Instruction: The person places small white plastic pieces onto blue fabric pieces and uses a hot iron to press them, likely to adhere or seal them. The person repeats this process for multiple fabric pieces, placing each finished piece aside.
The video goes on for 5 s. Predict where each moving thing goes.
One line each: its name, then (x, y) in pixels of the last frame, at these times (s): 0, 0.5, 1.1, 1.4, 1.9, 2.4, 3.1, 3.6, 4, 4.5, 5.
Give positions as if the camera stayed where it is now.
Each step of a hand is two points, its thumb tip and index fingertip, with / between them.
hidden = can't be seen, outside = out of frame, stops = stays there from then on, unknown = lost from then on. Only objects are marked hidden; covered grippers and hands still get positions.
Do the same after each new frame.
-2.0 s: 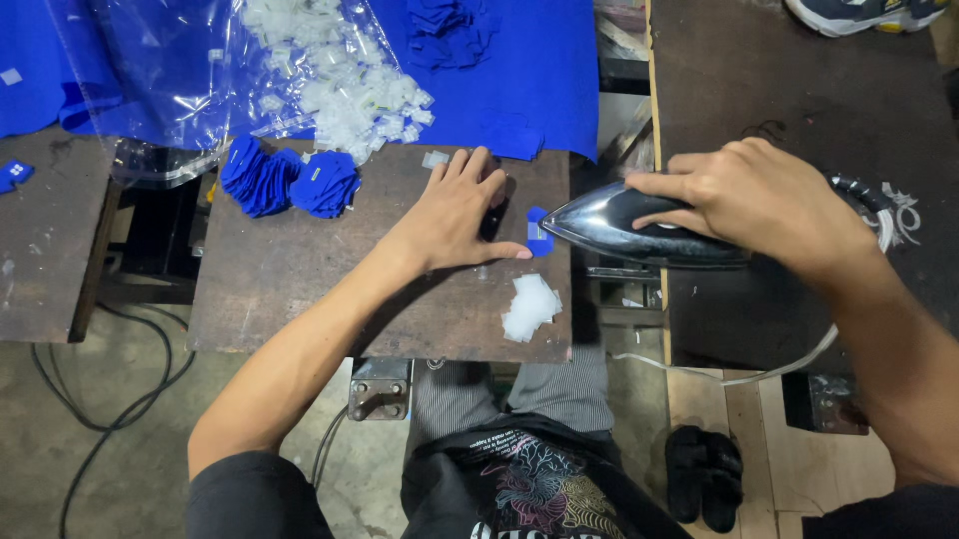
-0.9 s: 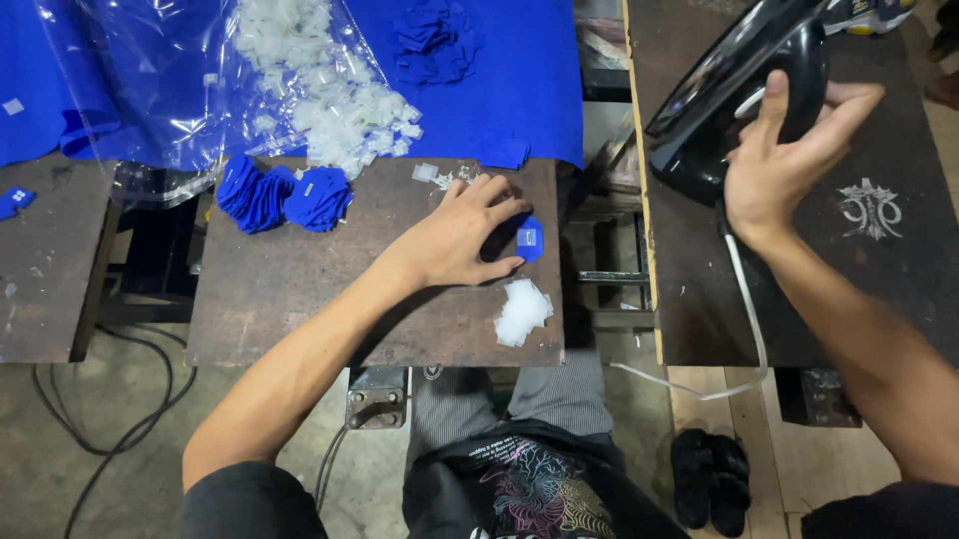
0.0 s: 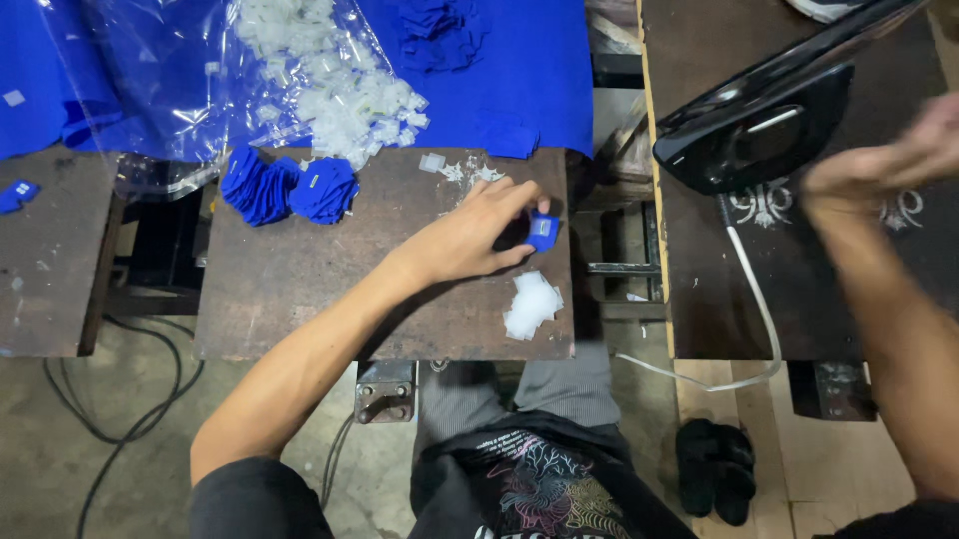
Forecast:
small blue fabric piece: (544, 232) (547, 226) (563, 224) (561, 223) (556, 221) (486, 161) (318, 186) hidden hidden hidden hidden
small translucent white plastic piece: (541, 228) (545, 225) (560, 227) (559, 226) (572, 204) hidden hidden hidden hidden hidden hidden
left hand: (531, 251)/(540, 219) (533, 239)/(549, 175) (547, 242)/(560, 183) (549, 242)/(560, 182) (542, 238)/(555, 184) (479, 160)/(492, 145) (315, 186)/(311, 178) (351, 123)/(353, 118) (366, 122)/(351, 101) (376, 122)/(368, 102) (381, 129)/(371, 124)
right hand: (931, 137)/outside (563, 238)/(564, 225) (559, 239)/(563, 218) (564, 237)/(563, 219) (588, 207)/(581, 201) (555, 308)/(546, 305) (565, 289)/(555, 275) (575, 250)/(551, 232) (572, 259)/(549, 232) stops

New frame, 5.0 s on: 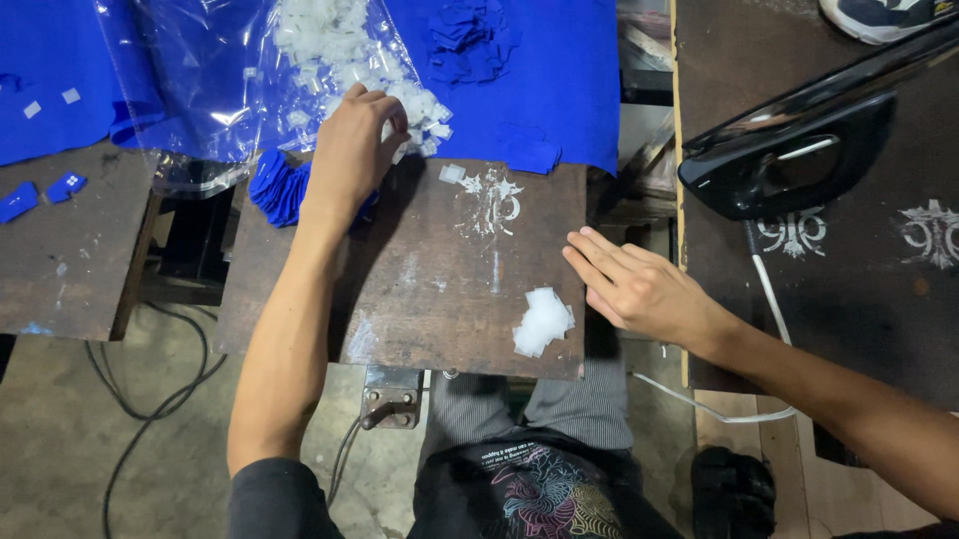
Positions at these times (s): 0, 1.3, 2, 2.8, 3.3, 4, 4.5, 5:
small blue fabric piece: hidden (520, 153) (539, 233) (547, 239) (549, 249) stops
small translucent white plastic piece: hidden hidden hidden (503, 204) (510, 213) (554, 235) stops
left hand: (407, 139)/(398, 135) (463, 178)/(468, 172) (471, 185)/(469, 178) (500, 205)/(518, 195) (510, 221)/(517, 202) (550, 235)/(562, 222) (552, 234)/(566, 215) (549, 234)/(559, 200)
right hand: (587, 282)/(567, 249) (527, 170)/(524, 164) (548, 237)/(543, 236) (569, 251)/(548, 242) (572, 242)/(556, 231) (560, 238)/(564, 213) (564, 234)/(570, 210) (563, 245)/(564, 230)

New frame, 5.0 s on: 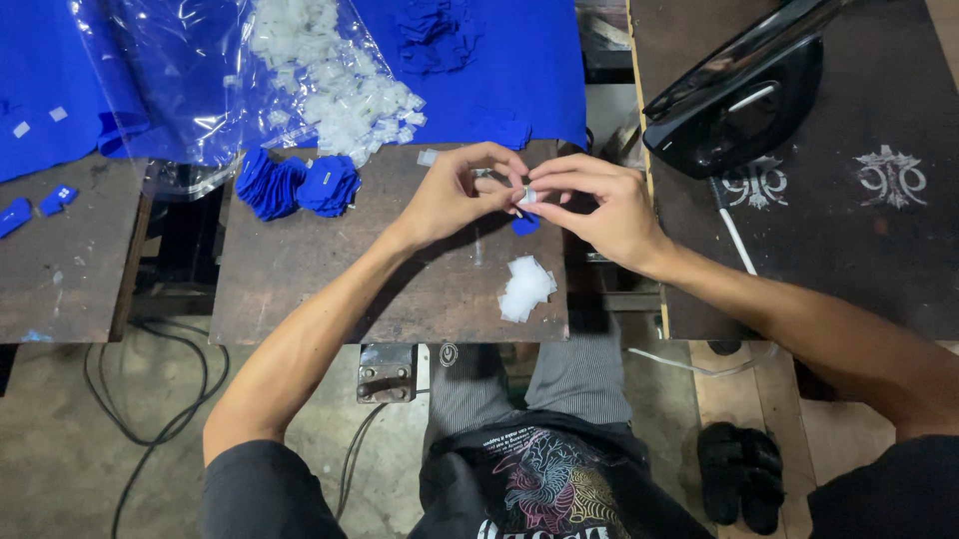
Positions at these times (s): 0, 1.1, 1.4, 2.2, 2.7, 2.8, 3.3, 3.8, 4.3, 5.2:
left hand: (521, 197)/(527, 164) (526, 204)/(533, 185) (527, 203)/(532, 188) (520, 204)/(529, 188) (517, 195)/(528, 179) (516, 195)/(527, 179) (515, 202)/(526, 185) (515, 226)/(515, 187) stops
right hand: (532, 202)/(531, 187) (541, 195)/(543, 169) (538, 195)/(535, 177) (530, 201)/(528, 195) (533, 194)/(530, 182) (534, 194)/(531, 184) (536, 192)/(533, 188) (537, 190)/(536, 177) (523, 212)/(520, 197) (523, 208)/(521, 192)

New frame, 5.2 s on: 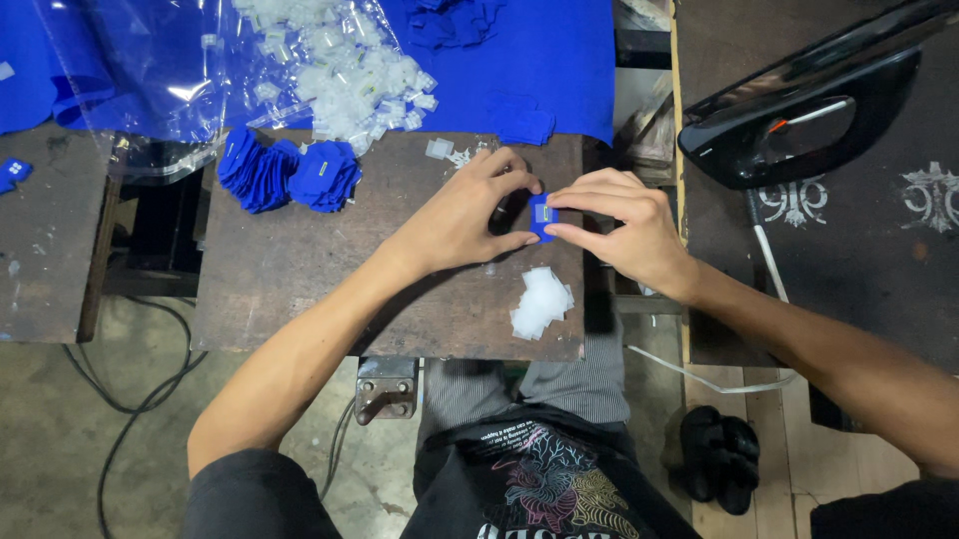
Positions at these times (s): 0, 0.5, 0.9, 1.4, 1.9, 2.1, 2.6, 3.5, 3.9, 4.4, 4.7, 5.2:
right hand: (547, 222)/(547, 206) (544, 225)/(540, 207) (540, 221)/(538, 202) (546, 224)/(544, 204) (545, 223)/(543, 206) (543, 224)/(542, 205) (543, 224)/(543, 208) (546, 224)/(545, 210) (545, 223)/(544, 209) (565, 208)/(560, 185) (862, 251)/(898, 144) (866, 111)/(897, 103)

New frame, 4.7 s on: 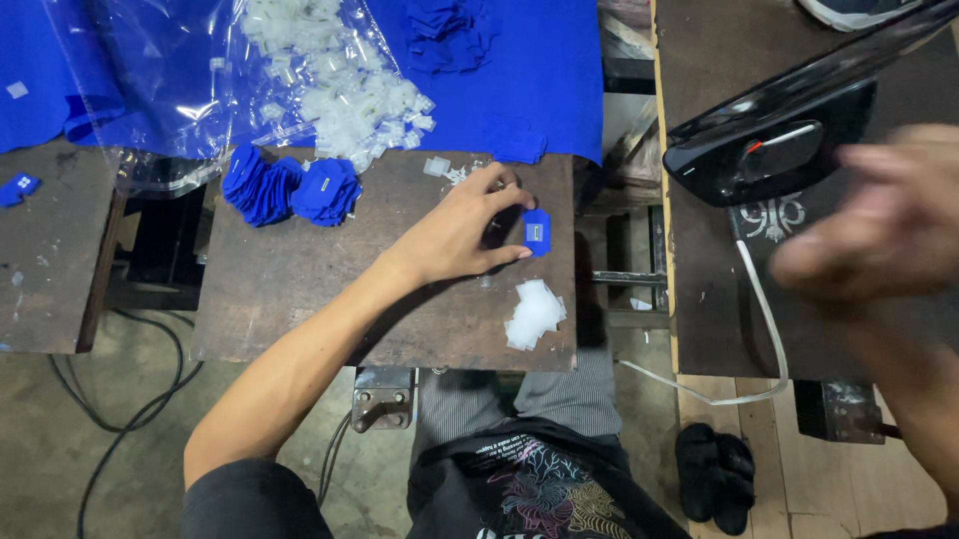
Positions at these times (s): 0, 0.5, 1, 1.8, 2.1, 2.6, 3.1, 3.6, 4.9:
black clothes iron: (776, 126) (780, 120) (763, 115) (655, 236) stops
left hand: (531, 255)/(534, 210) (532, 255)/(535, 204) (530, 271)/(492, 197) (524, 269)/(481, 183) stops
right hand: (830, 259)/(859, 163) (831, 134)/(859, 127) (794, 84)/(829, 64) (630, 237)/(621, 180) stops

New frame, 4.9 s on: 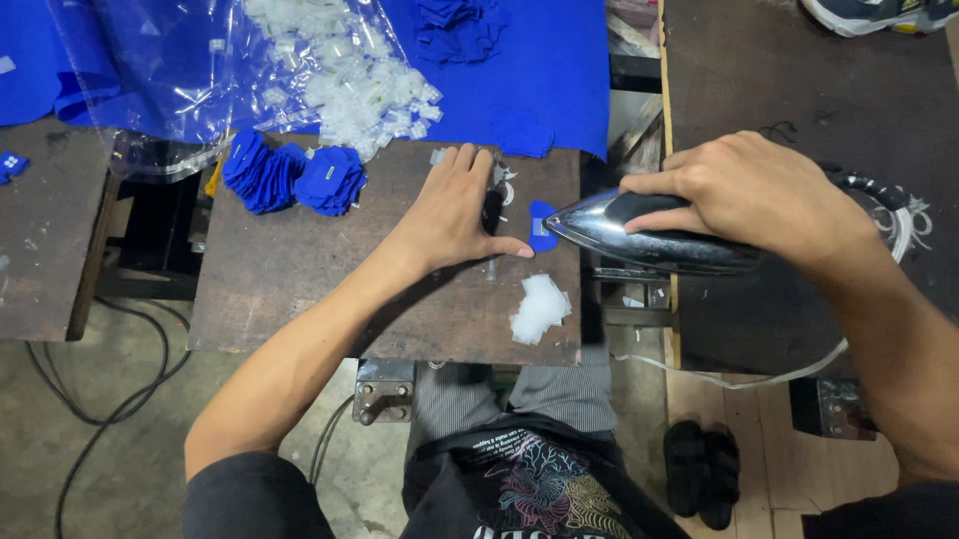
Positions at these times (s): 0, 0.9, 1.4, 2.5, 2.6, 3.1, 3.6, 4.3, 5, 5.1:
black clothes iron: (662, 232) (661, 235) (662, 229) (794, 130) (791, 129) (800, 155) stops
small blue fabric piece: (541, 228) (541, 228) (541, 228) (547, 227) (545, 226) (546, 231) (542, 222) (551, 212) stops
left hand: (533, 262)/(489, 180) (534, 262)/(492, 177) (533, 262)/(490, 178) (551, 252)/(548, 194) (550, 253)/(547, 195) (554, 253)/(543, 220) (548, 247)/(546, 201) (552, 238)/(548, 183) (550, 231)/(543, 175) (554, 229)/(545, 170)
right hand: (636, 237)/(630, 182) (634, 240)/(625, 188) (632, 237)/(626, 183) (874, 98)/(892, 103) (865, 108)/(882, 112) (931, 166)/(901, 153) (654, 241)/(655, 247) (563, 237)/(558, 210) (564, 228)/(559, 198) (564, 228)/(559, 201)

